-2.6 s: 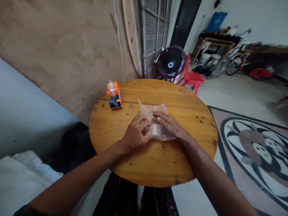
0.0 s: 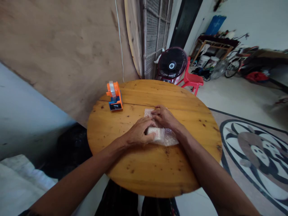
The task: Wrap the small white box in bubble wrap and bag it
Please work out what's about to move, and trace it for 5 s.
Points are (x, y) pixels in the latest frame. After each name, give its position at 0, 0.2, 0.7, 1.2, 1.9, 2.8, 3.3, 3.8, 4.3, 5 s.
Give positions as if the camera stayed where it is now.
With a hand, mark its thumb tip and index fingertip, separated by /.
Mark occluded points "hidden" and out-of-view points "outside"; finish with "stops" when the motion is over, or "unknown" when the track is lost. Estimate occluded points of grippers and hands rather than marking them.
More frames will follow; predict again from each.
bubble wrap sheet: (160, 129) (161, 128) (160, 128) (157, 127) (156, 127) (151, 128) (151, 129) (149, 129) (149, 126) (152, 124)
left hand: (155, 135)/(156, 128) (155, 135)/(156, 129) (154, 135)/(156, 129) (153, 135)/(156, 128) (154, 135)/(157, 128) (153, 135)/(157, 129) (153, 133)/(154, 125) (152, 135)/(151, 127) (155, 135)/(148, 134) (150, 134)/(149, 133)
right hand: (155, 116)/(151, 114) (158, 112)/(155, 110) (176, 136)/(176, 128) (165, 134)/(169, 138) (165, 132)/(169, 134) (155, 126)/(158, 132) (156, 139)/(153, 136) (154, 140)/(152, 135) (157, 138)/(152, 133) (161, 126)/(161, 122)

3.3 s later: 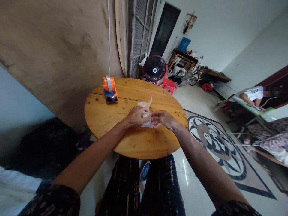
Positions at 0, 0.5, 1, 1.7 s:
left hand: (148, 118)/(148, 113) (148, 119)/(146, 114) (150, 118)/(145, 118) (146, 119)/(145, 118)
right hand: (152, 120)/(149, 119) (150, 122)/(149, 118) (151, 121)/(147, 118) (154, 112)/(153, 110)

